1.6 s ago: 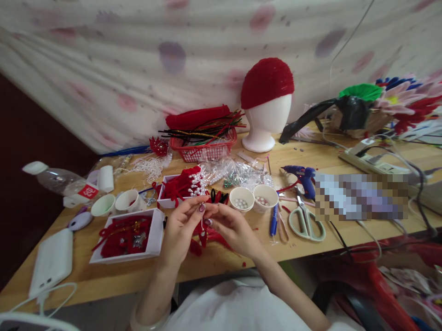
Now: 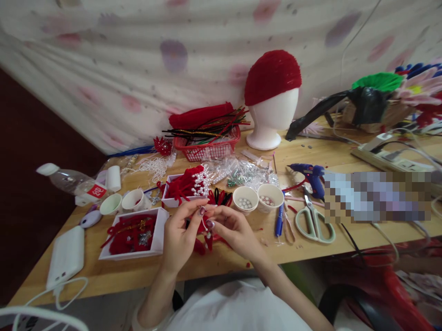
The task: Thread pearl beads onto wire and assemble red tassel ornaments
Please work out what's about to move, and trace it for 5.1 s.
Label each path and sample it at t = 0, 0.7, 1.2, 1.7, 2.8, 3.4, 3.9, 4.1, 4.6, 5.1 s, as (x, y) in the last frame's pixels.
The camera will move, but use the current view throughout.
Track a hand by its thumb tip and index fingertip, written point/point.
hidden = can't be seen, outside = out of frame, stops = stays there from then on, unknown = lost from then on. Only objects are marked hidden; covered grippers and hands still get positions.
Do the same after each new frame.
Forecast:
red tassel ornament with pearl beads: (208, 234) (208, 229) (206, 215) (204, 189) (208, 184) (213, 185) (215, 182) (216, 181) (212, 186) (214, 193)
left hand: (203, 207)/(207, 202) (201, 209)/(205, 203) (204, 195)/(211, 187) (203, 146)/(223, 133) (204, 131)/(221, 120) (214, 135)/(228, 124) (215, 133)/(229, 121) (214, 131)/(228, 119) (213, 134)/(229, 122) (209, 141)/(230, 131)
right hand: (208, 224)/(206, 219) (210, 218)/(207, 212) (214, 210)/(212, 202) (218, 181)/(211, 172) (219, 165)/(210, 156) (223, 165)/(219, 158) (225, 162)/(219, 155) (225, 161)/(219, 155) (220, 165)/(219, 156) (209, 187)/(215, 162)

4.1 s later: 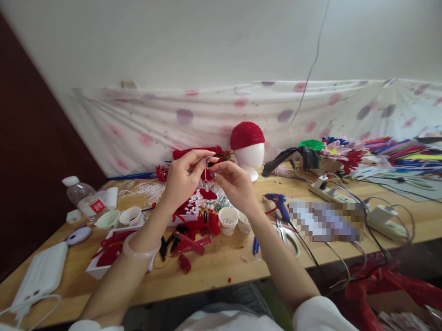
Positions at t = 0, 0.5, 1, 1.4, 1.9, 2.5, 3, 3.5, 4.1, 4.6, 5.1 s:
red tassel ornament with pearl beads: (207, 187) (205, 189) (206, 193) (205, 196) (206, 203) (217, 220) (219, 220) (219, 215) (222, 208) stops
left hand: (208, 159)/(215, 155) (208, 161)/(216, 156) (205, 164)/(216, 161) (204, 167)/(214, 162) (203, 173)/(211, 169) (211, 204)/(221, 200) (213, 210)/(224, 203) (215, 204)/(217, 201) (220, 193)/(216, 205) (221, 185)/(217, 200) (218, 188)/(207, 200)
right hand: (213, 176)/(210, 173) (210, 177)/(210, 173) (204, 186)/(208, 176) (203, 190)/(205, 180) (207, 194)/(206, 190) (215, 216)/(214, 221) (218, 221)/(224, 228) (223, 209)/(221, 222) (224, 201)/(223, 210) (219, 191)/(215, 200) (220, 198)/(217, 205)

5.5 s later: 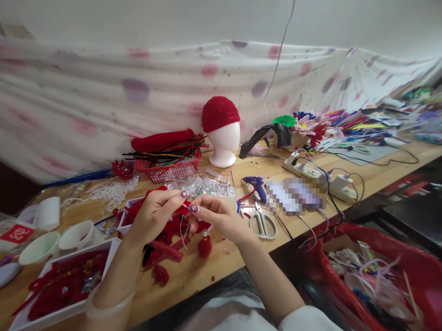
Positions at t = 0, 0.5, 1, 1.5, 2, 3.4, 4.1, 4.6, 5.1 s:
red tassel ornament with pearl beads: (193, 219) (194, 219) (186, 216) (187, 226) (183, 265) hidden (168, 266) (173, 266) (170, 261)
blue hot glue gun: (256, 184) (256, 184) (256, 184) (256, 184) (256, 184) (256, 184) (237, 212) (208, 256) (204, 253)
left hand: (184, 194)/(173, 213) (183, 198)/(176, 216) (181, 187)/(169, 203) (186, 194)/(172, 217) (174, 237)/(175, 254) unknown
right hand: (191, 206)/(191, 217) (196, 202)/(188, 222) (203, 201)/(186, 214) (187, 219)/(185, 218) (174, 255)/(180, 255) (265, 192)/(270, 196) unknown

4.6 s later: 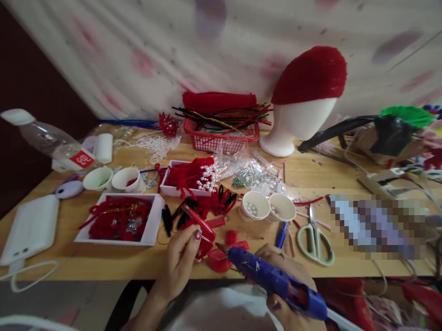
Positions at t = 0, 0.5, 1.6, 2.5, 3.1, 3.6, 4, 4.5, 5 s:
blue hot glue gun: (275, 279) (265, 268) (267, 270) (269, 270) (269, 271) (268, 274) (269, 277) (269, 276) (268, 281)
left hand: (198, 232)/(203, 232) (200, 231)/(206, 245) (202, 231)/(208, 246) (201, 230)/(208, 243) (202, 234)/(209, 246) (202, 234)/(209, 249) (200, 234)/(208, 237) (201, 234)/(209, 244) (199, 232)/(207, 236)
right hand: (272, 303)/(255, 286) (258, 284)/(259, 283) (256, 290)/(258, 282) (260, 287)/(258, 280) (262, 289)/(256, 278) (259, 293)/(253, 277) (261, 298)/(254, 279) (257, 292)/(253, 275) (258, 306)/(255, 281)

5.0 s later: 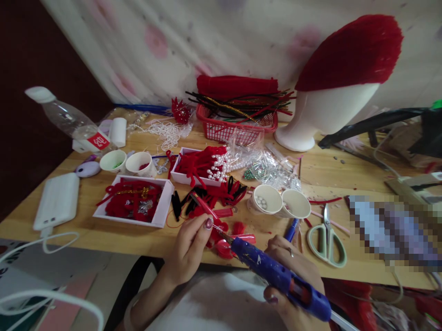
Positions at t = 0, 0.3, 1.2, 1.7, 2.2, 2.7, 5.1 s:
red tassel ornament with pearl beads: (220, 239) (220, 239) (218, 237) (218, 237) (218, 239) (218, 239) (188, 236)
left hand: (209, 220)/(215, 225) (211, 221)/(217, 236) (208, 218)/(214, 222) (208, 218)/(211, 236) (210, 224)/(210, 244) (207, 221)/(210, 240) (177, 218)/(188, 228)
right hand: (270, 299)/(264, 274) (270, 293)/(263, 271) (261, 302)/(258, 273) (262, 301)/(260, 273) (262, 295)/(258, 270) (271, 289)/(258, 265) (115, 184)/(126, 196)

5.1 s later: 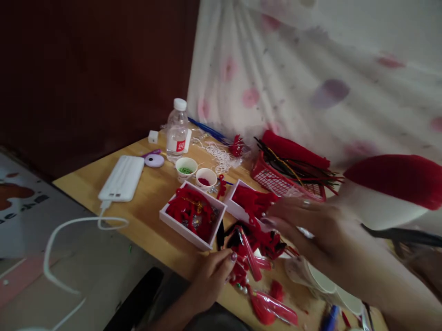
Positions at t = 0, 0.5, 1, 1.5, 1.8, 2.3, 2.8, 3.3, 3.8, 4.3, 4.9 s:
small red fabric flower: hidden hidden hidden (208, 196) (210, 209) (209, 211) (212, 211) (215, 205) (209, 214) (241, 215) hidden
left hand: (237, 252)/(235, 267) (237, 249)/(238, 270) (237, 254)/(243, 271) (236, 253)/(240, 274) (236, 252)/(240, 275) (235, 257)/(236, 279) (235, 256)/(240, 278) (235, 255)/(239, 280) (235, 255)/(240, 276) (234, 251)/(241, 265) (239, 257)/(237, 278)
right hand: (250, 212)/(241, 221) (192, 196)/(183, 190) (205, 200)/(201, 202) (211, 202)/(209, 205) (222, 215)/(219, 220) (211, 211)/(210, 210) (215, 207)/(214, 210) (220, 202)/(217, 206) (210, 208)/(208, 215) (246, 221)/(251, 220) (200, 210)/(193, 210)

